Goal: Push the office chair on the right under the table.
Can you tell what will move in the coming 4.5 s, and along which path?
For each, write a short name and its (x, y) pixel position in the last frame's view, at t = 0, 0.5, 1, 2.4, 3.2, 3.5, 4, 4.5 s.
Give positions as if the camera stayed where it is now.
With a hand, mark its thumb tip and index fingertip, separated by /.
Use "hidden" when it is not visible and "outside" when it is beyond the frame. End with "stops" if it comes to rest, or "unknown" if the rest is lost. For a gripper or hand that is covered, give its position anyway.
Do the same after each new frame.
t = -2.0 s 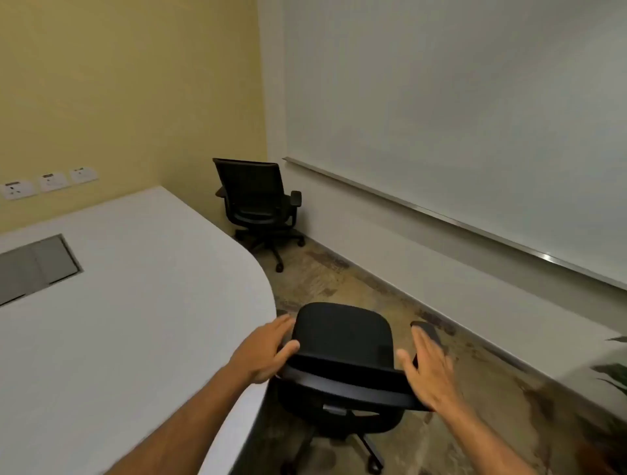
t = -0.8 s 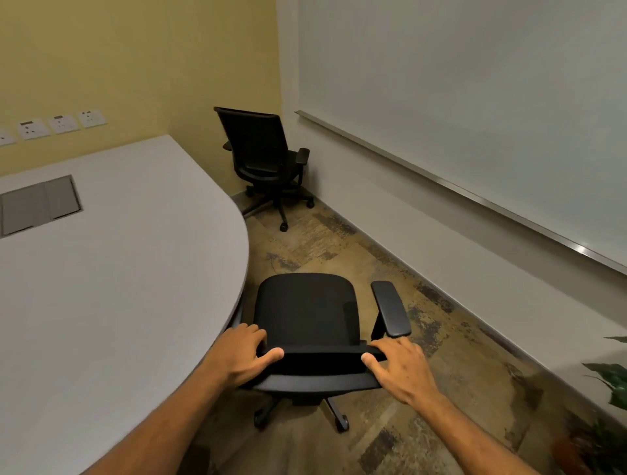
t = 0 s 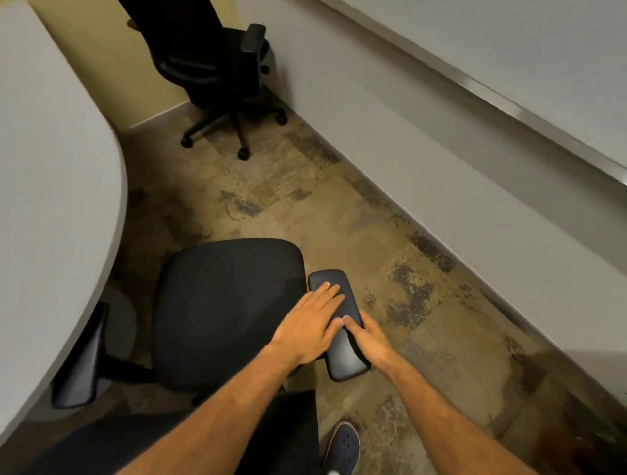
black office chair: (220, 377) (226, 355) (224, 369) (130, 467) (135, 295) (176, 272) (192, 241) (143, 215)
left hand: (341, 316)/(341, 290) (345, 313)/(348, 283) (324, 333)/(331, 306) outside (15, 384)/(34, 373) (107, 340)/(105, 342) (159, 295)/(157, 304) (89, 272)/(102, 286)
right hand: (342, 317)/(339, 312) (340, 309)/(334, 293) (338, 323)/(352, 303) outside (187, 233)/(188, 237) (212, 187)/(214, 191) (214, 149)/(231, 142) (145, 126)/(174, 117)

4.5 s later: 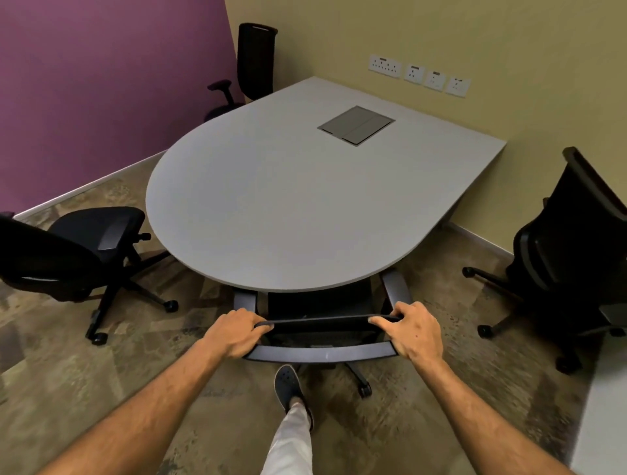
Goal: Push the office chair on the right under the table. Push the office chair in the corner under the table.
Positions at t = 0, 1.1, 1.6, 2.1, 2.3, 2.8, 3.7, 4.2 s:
black office chair: (321, 325) (322, 299) (331, 305) (368, 288) stops
black office chair: (570, 260) (570, 260) (570, 260) (570, 260) (570, 260) (570, 260) (547, 265) (544, 272)
left hand: (270, 322)/(269, 324) (277, 267)/(280, 267) (304, 265)/(295, 273) (432, 220)/(428, 230) (484, 209)/(473, 219) outside (610, 188)/(601, 196) (611, 193)/(595, 200)
right hand: (370, 317)/(395, 327) (378, 240)/(390, 256) (392, 249)/(394, 258) (504, 282)/(501, 280) (562, 318)/(559, 313) outside outside (621, 241)/(613, 250)

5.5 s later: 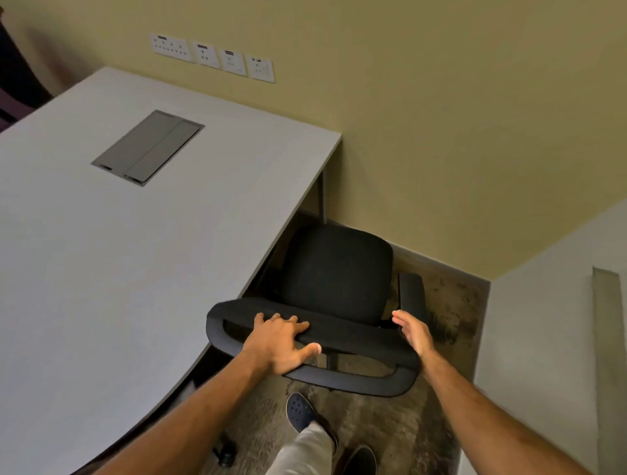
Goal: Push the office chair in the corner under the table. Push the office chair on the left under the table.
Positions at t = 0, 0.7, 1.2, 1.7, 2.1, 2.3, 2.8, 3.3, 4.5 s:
black office chair: (328, 318) (315, 286) (338, 263) (321, 246) (305, 236) (304, 233) (285, 242) stops
left hand: (320, 346)/(308, 322) (289, 310)/(280, 296) (350, 279)/(334, 277) (315, 244)/(302, 249) (283, 233)/(273, 236) (285, 226)/(269, 233) (263, 219)/(244, 240) outside unknown
right hand: (398, 316)/(392, 317) (377, 278)/(368, 271) (404, 209)/(389, 212) (355, 180)/(346, 182) (325, 172)/(317, 175) (324, 172)/(313, 174) (289, 172)/(271, 187) (113, 368)/(65, 370) unknown

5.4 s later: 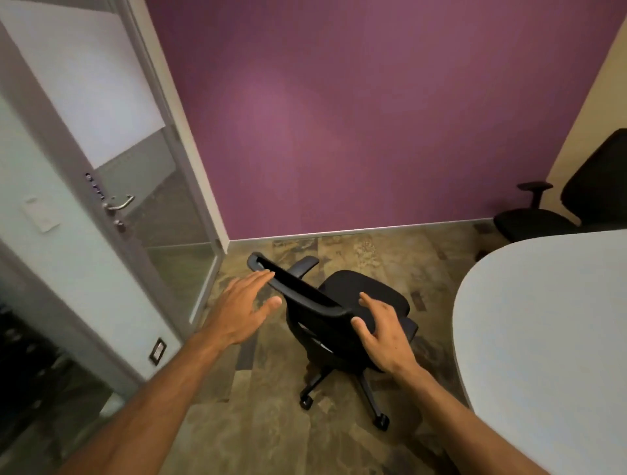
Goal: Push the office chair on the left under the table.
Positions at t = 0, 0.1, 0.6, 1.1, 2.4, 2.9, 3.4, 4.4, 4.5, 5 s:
black office chair: (338, 321) (338, 321) (329, 318) (344, 325) (394, 309) (385, 286) (388, 266) (419, 246) (424, 245) (441, 243)
left hand: (279, 295)/(273, 270) (278, 273)/(276, 256) (280, 270)/(289, 267) (293, 269)/(303, 265) (372, 236)/(384, 240) (370, 228)/(378, 232) (376, 215)/(384, 220) (417, 210)/(424, 216) (424, 211)/(431, 216) (445, 216)/(452, 219)
right hand: (355, 318)/(361, 294) (339, 301)/(348, 281) (330, 298)/(333, 303) (337, 311)/(339, 316) (365, 279)/(375, 286) (358, 256)/(367, 265) (368, 257)/(372, 262) (400, 256)/(402, 250) (408, 256)/(409, 252) (433, 260)/(435, 256)

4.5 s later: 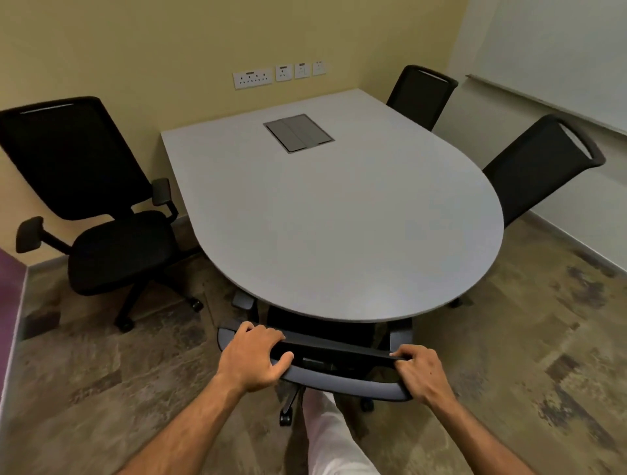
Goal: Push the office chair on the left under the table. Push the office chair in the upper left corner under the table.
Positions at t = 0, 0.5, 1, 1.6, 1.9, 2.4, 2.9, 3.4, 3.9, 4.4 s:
black office chair: (318, 355) (312, 321) (304, 314) (233, 292) (233, 292) hidden hidden hidden hidden hidden
black office chair: (103, 220) (103, 220) (103, 220) (103, 220) (103, 220) (103, 220) (103, 220) (116, 207) (126, 216) (121, 229)
left hand: (290, 350)/(283, 340) (284, 315)/(278, 307) (281, 303)/(277, 292) (143, 235)/(139, 219) (17, 219)/(12, 203) outside outside outside (3, 111)/(6, 108) outside
right hand: (401, 365)/(389, 364) (386, 326)/(376, 323) (380, 323)/(367, 313) (175, 222)/(185, 206) (81, 191)/(106, 182) (44, 179)/(65, 172) (27, 129)/(42, 122) (43, 104)/(56, 93) (52, 118)/(63, 110) (48, 137)/(51, 121)

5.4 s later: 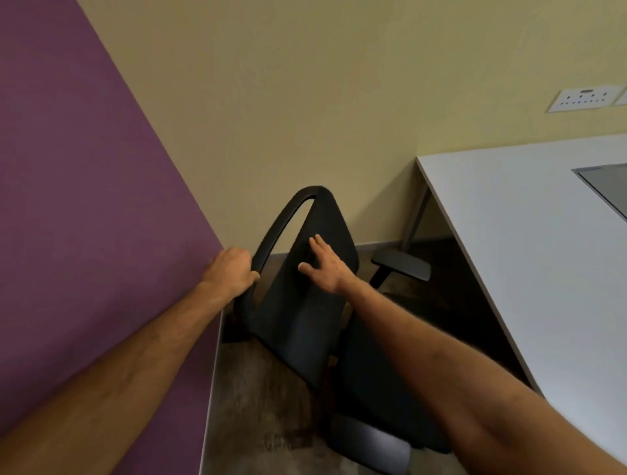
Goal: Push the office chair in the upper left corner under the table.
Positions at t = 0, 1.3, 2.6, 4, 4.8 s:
black office chair: (338, 338) (365, 369) (379, 342) (419, 260) (436, 259)
left hand: (255, 273)/(241, 271) (306, 398)/(314, 372) (335, 325)/(342, 316) (426, 167)/(430, 170) (447, 146)/(445, 156)
right hand: (300, 265)/(313, 239) (388, 449)/(379, 414) (458, 401)/(467, 414) (464, 221)/(466, 235) (474, 198)/(481, 214)

